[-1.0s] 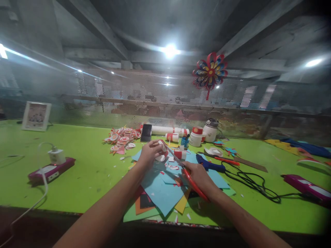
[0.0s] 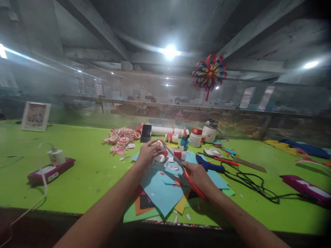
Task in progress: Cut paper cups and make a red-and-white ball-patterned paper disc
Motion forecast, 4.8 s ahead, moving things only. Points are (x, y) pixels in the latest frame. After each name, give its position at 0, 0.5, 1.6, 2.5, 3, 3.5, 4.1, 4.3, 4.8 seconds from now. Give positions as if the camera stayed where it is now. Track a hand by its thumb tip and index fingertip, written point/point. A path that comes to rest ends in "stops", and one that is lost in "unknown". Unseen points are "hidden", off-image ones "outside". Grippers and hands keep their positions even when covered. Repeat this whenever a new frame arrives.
right hand: (180, 174)/(176, 165) (185, 174)/(176, 166) (185, 174)/(176, 165) (185, 173)/(177, 166) (185, 175)/(178, 170) (186, 174)/(180, 172) (184, 173)/(176, 165) (185, 173)/(177, 166) (186, 173)/(179, 169)

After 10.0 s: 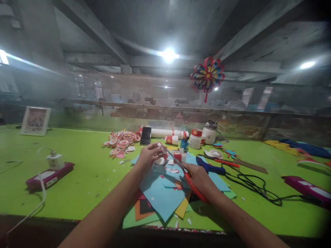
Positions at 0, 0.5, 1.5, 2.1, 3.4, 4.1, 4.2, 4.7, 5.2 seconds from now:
right hand: (186, 174)/(177, 167) (186, 174)/(178, 165) (186, 174)/(179, 164) (183, 176)/(179, 169) (189, 173)/(182, 165) (191, 170)/(182, 161) stops

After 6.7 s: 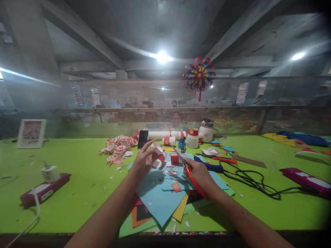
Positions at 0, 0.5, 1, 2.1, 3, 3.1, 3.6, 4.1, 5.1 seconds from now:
red and yellow scissors: (187, 171) (179, 176) (183, 169) (139, 189) stops
round white paper cup base: (157, 149) (148, 147) (141, 147) (148, 147) (157, 152) (157, 152) (159, 153) (166, 158) (164, 157)
left hand: (155, 148)/(155, 141) (144, 143)/(152, 139) (137, 141)/(144, 138) (147, 140)/(149, 138) (155, 148)/(158, 144) (155, 147)/(158, 143) (157, 148)/(163, 150) (164, 153)/(167, 153) (169, 162)/(166, 152)
right hand: (187, 169)/(180, 161) (178, 180)/(176, 169) (180, 171)/(179, 160) (148, 187)/(148, 182) (185, 148)/(182, 151) (184, 151)/(181, 150) (181, 156)/(177, 154) (170, 164)/(168, 147) (174, 169)/(165, 150)

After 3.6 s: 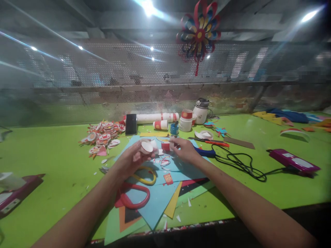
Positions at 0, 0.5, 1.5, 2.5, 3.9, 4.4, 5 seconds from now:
round white paper cup base: (147, 147) (155, 153) (154, 151) (155, 154) (145, 144) (149, 148) (150, 149)
left hand: (144, 143)/(151, 142) (152, 148)/(156, 145) (159, 157)/(156, 144) (160, 161)/(159, 143) (148, 150)/(143, 137) (153, 154)/(148, 139) (154, 155)/(151, 142)
right hand: (173, 145)/(168, 143) (160, 161)/(157, 141) (165, 163)/(154, 143) (162, 154)/(160, 142) (174, 122)/(175, 119) (174, 117)/(175, 115) (176, 116)/(177, 115)

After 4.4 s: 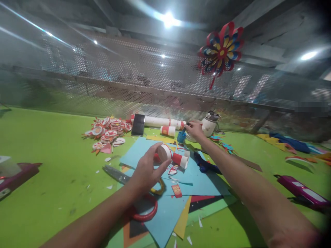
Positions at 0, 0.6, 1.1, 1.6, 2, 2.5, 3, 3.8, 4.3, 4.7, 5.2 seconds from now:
round white paper cup base: (164, 154) (164, 155) (167, 155) (170, 166) (163, 156) (169, 174) (169, 178) (178, 193) (178, 192) stops
left hand: (168, 161)/(163, 144) (169, 162)/(165, 148) (170, 162)/(168, 146) (174, 169)/(174, 152) (168, 155)/(162, 143) (176, 177)/(173, 159) (173, 185)/(173, 163) (182, 208)/(180, 179) (181, 203)/(179, 185) (179, 199)/(181, 185) (179, 200)/(179, 189)

